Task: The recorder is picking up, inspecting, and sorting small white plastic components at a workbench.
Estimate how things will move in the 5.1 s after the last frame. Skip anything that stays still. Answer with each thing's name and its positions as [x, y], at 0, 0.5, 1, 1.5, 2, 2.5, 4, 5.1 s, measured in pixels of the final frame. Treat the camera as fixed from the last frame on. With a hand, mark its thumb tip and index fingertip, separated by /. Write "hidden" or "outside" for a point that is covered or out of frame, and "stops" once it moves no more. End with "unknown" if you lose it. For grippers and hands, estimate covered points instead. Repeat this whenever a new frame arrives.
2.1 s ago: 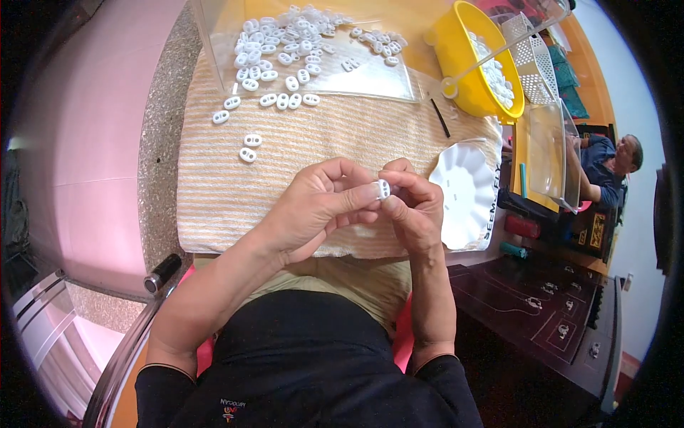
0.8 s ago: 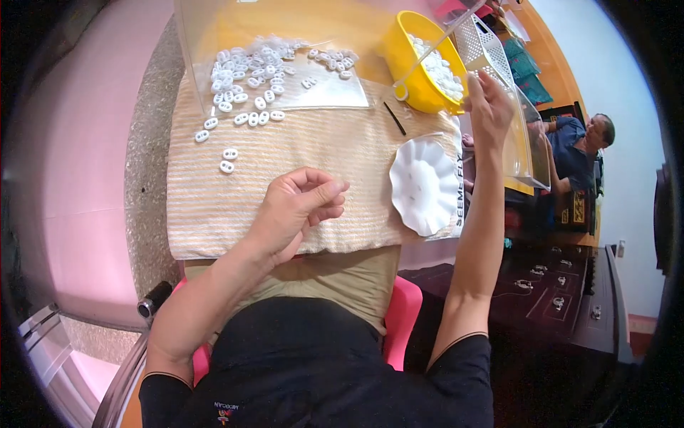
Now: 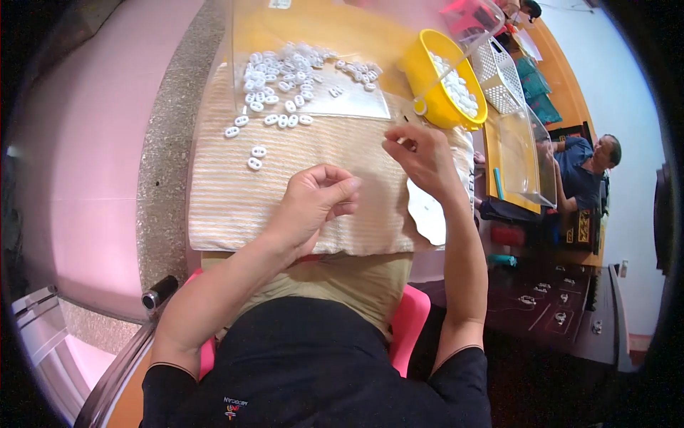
small translucent plastic insert: hidden hidden hidden hidden hidden [340, 161] [376, 220] [371, 212]
left hand: [355, 181]/[353, 181] [357, 177]/[353, 176] [360, 178]/[356, 179] [358, 177]/[354, 179] [354, 172]/[352, 176] [332, 153]/[346, 155] [374, 224]/[374, 215] [371, 214]/[370, 207]
right hand: [391, 145]/[393, 136] [329, 72]/[332, 61] [319, 75]/[320, 70] [317, 91]/[316, 83] [335, 85]/[335, 79] [345, 160]/[347, 151] [382, 226]/[385, 211] [438, 199]/[437, 194]

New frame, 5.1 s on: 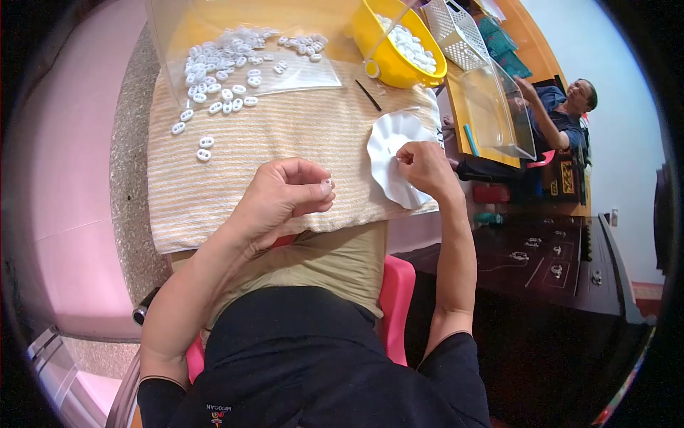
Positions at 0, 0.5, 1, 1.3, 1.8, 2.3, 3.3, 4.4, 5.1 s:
small translucent plastic insert: [328, 184] [325, 177] [322, 175] [322, 177] [322, 177] [323, 179] [325, 177] [303, 150] [297, 145]
left hand: [328, 186]/[326, 178] [322, 179]/[324, 170] [319, 177]/[320, 170] [318, 179]/[320, 171] [319, 178]/[320, 172] [319, 180]/[321, 175] [323, 178]/[325, 173] [298, 151]/[299, 145] [293, 148]/[294, 142]
right hand: [405, 161]/[403, 156] [364, 174]/[359, 170] [334, 178]/[331, 175] [334, 180]/[331, 175] [334, 181]/[331, 177] [333, 180]/[328, 180] [336, 175]/[333, 175] [324, 63]/[324, 61] [325, 116]/[323, 112]

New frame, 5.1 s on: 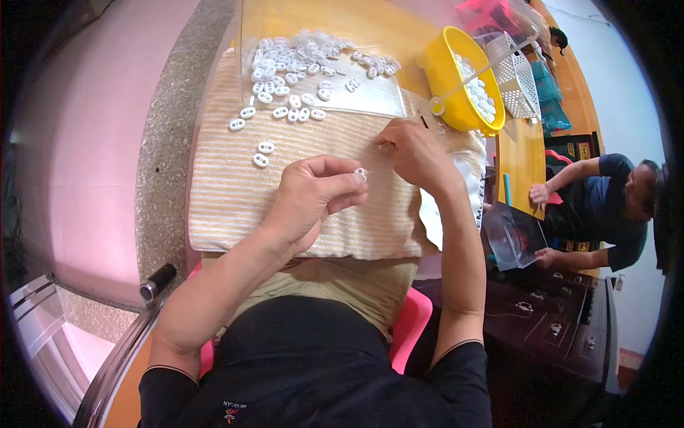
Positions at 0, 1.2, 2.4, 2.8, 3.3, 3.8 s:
small translucent plastic insert: [361, 174] hidden [360, 185] [362, 188] [366, 193] hidden
white oval two-hole plastic shell: hidden [375, 175] [368, 184] [368, 188] [371, 192] [377, 194]
right hand: [386, 145]/[384, 141] [372, 187]/[372, 165] [367, 198]/[365, 174] [367, 201]/[365, 178] [371, 204]/[368, 181] [377, 207]/[373, 183]

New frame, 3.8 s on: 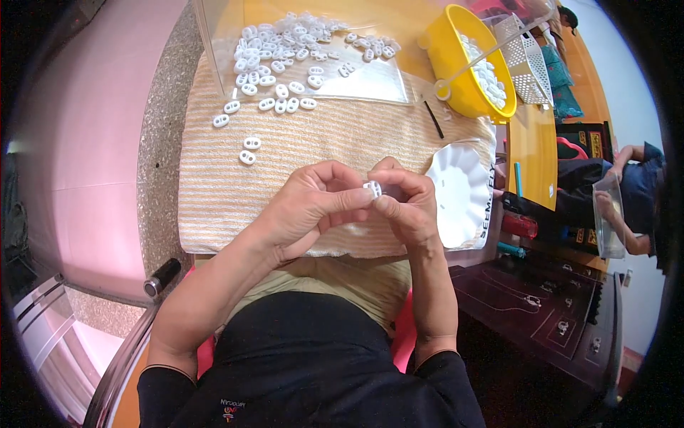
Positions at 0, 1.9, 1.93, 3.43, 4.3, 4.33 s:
small translucent plastic insert: hidden hidden hidden [334, 138] [364, 185] [365, 186]
left hand: [366, 193]/[361, 186] [360, 185]/[361, 181] [362, 185]/[362, 181] [329, 146]/[333, 141] [357, 179]/[357, 179] [358, 180]/[358, 179]
right hand: [373, 204]/[370, 177] [408, 86]/[410, 76] [397, 84]/[398, 73] [342, 131]/[341, 125] [450, 180]/[448, 169] [449, 180]/[448, 170]

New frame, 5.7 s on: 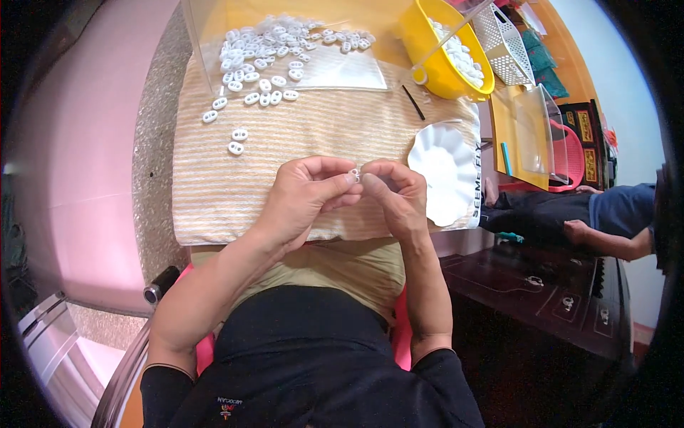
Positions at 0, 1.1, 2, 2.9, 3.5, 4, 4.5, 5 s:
small translucent plastic insert: [354, 174] [354, 181] [356, 180] [357, 181] [349, 166] [327, 137] [319, 131] [320, 132]
left hand: [349, 176]/[353, 169] [352, 182]/[354, 176] [353, 180]/[355, 174] [353, 182]/[355, 175] [345, 167]/[348, 162] [319, 139]/[322, 132] [313, 133]/[316, 126] [314, 134]/[317, 127]
right hand: [365, 178]/[362, 172] [363, 180]/[357, 183] [367, 180]/[359, 178] [367, 179]/[363, 178] [383, 163]/[376, 159] [323, 87]/[320, 79] [289, 83]/[292, 73] [286, 96]/[291, 86]

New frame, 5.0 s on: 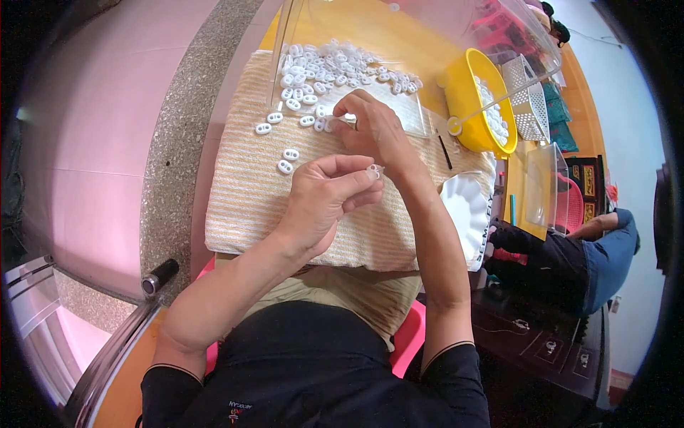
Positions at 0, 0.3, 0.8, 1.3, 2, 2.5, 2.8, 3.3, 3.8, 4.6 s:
small translucent plastic insert: [374, 171] [375, 170] [368, 170] [367, 168] [371, 179] [374, 191] [375, 193] [375, 195] [378, 198] hidden
white oval two-hole plastic shell: hidden hidden hidden hidden [392, 180] [389, 189] [389, 191] [386, 194] [384, 196] [392, 202]
left hand: [369, 172]/[371, 165] [370, 171]/[372, 165] [363, 172]/[366, 164] [362, 171]/[365, 164] [367, 180]/[369, 175] [371, 191]/[372, 185] [372, 193]/[372, 189] [373, 194]/[374, 191] [375, 197]/[375, 193] [383, 201]/[383, 199]
right hand: [338, 124]/[344, 115] [358, 132]/[360, 120] [388, 175]/[384, 164] [387, 176]/[385, 171] [390, 190]/[391, 173] [388, 199]/[388, 179] [388, 201]/[387, 180] [388, 203]/[384, 183] [385, 206]/[381, 185] [391, 211]/[386, 192]

